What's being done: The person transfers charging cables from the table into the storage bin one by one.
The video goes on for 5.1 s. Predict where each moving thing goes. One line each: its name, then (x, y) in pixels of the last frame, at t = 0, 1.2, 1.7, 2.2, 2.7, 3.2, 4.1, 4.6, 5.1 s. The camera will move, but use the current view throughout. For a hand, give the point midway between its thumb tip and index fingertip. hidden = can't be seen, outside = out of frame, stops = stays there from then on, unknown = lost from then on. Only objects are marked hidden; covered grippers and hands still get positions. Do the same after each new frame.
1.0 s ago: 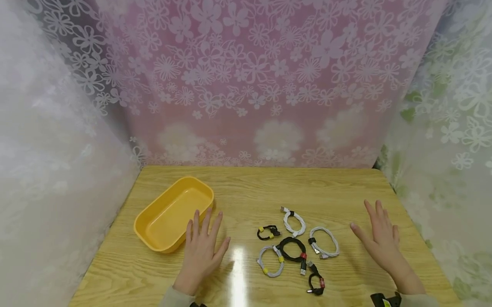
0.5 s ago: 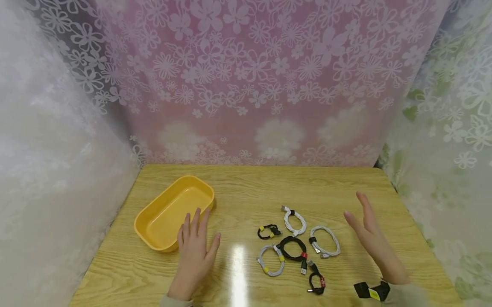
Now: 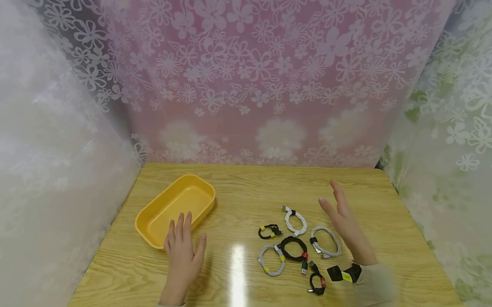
yellow plastic storage bin: (175, 211) (175, 211) (175, 213) (175, 212) (175, 211) (178, 211) (190, 206) (199, 202) (210, 198)
left hand: (204, 223) (161, 227) (152, 236) (158, 238) (164, 234) (165, 233) (175, 226) (182, 220) (191, 213)
right hand: (330, 188) (260, 165) (235, 174) (222, 186) (217, 191) (218, 191) (230, 192) (239, 190) (249, 191)

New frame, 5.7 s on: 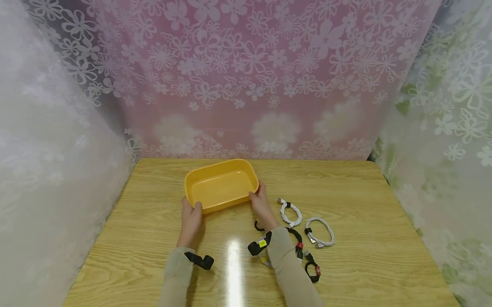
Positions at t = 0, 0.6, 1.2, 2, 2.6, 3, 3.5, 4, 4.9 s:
yellow plastic storage bin: (221, 186) (233, 183) (237, 183) (237, 186) (237, 189) stops
left hand: (201, 196) (210, 191) (214, 188) (213, 189) (212, 192) (211, 194) (206, 186) stops
right hand: (259, 185) (269, 187) (273, 189) (274, 192) (277, 194) (287, 192) (305, 192) (301, 202) (300, 209)

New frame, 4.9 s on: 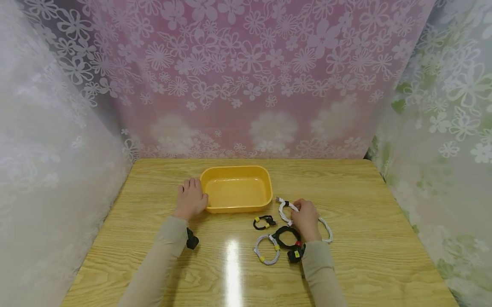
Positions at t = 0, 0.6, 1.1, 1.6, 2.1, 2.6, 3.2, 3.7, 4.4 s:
white coiled cable with black strap: (288, 212) (288, 212) (290, 209) (289, 201) (282, 195) (270, 191) (255, 188) (245, 188) (227, 192)
right hand: (299, 207) (300, 207) (303, 203) (302, 196) (293, 189) (281, 185) (267, 183) (256, 183) (238, 186)

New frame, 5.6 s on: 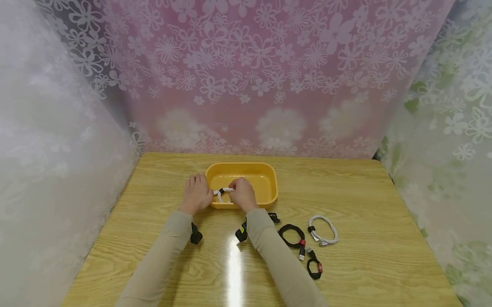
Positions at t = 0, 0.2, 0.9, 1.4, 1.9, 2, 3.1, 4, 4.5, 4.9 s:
right hand: (236, 190) (235, 191) (235, 194) (231, 193) (229, 194) (229, 193) (257, 189) (276, 209) (273, 212) (272, 215)

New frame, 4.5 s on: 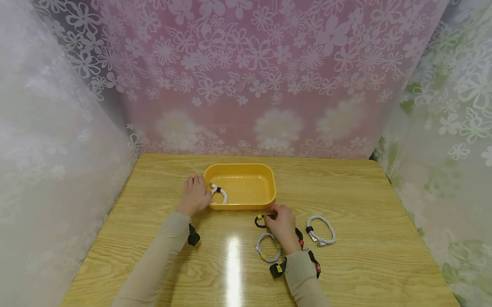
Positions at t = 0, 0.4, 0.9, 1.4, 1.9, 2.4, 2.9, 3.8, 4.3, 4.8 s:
small black cable with yellow ties: (264, 221) (265, 221) (265, 221) (263, 220) (260, 217) (253, 207) (247, 194) (237, 195) (237, 200) (236, 201)
right hand: (271, 213) (270, 215) (270, 216) (270, 216) (267, 213) (260, 203) (254, 191) (245, 191) (245, 196) (245, 198)

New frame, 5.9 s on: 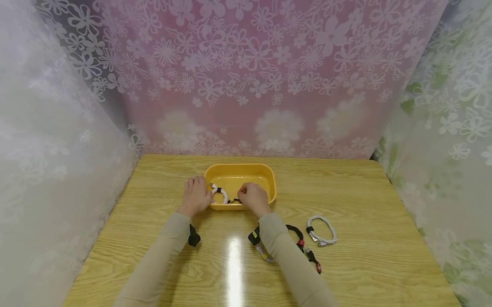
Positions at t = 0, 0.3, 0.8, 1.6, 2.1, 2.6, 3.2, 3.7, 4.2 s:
gray coiled cable with yellow ties: (267, 251) (267, 251) (267, 251) (267, 251) (267, 251) (267, 251) (269, 246) (267, 243) (263, 236)
right hand: (245, 193) (245, 191) (246, 190) (266, 205) (271, 225) (272, 234) (272, 233) (272, 229) (271, 223)

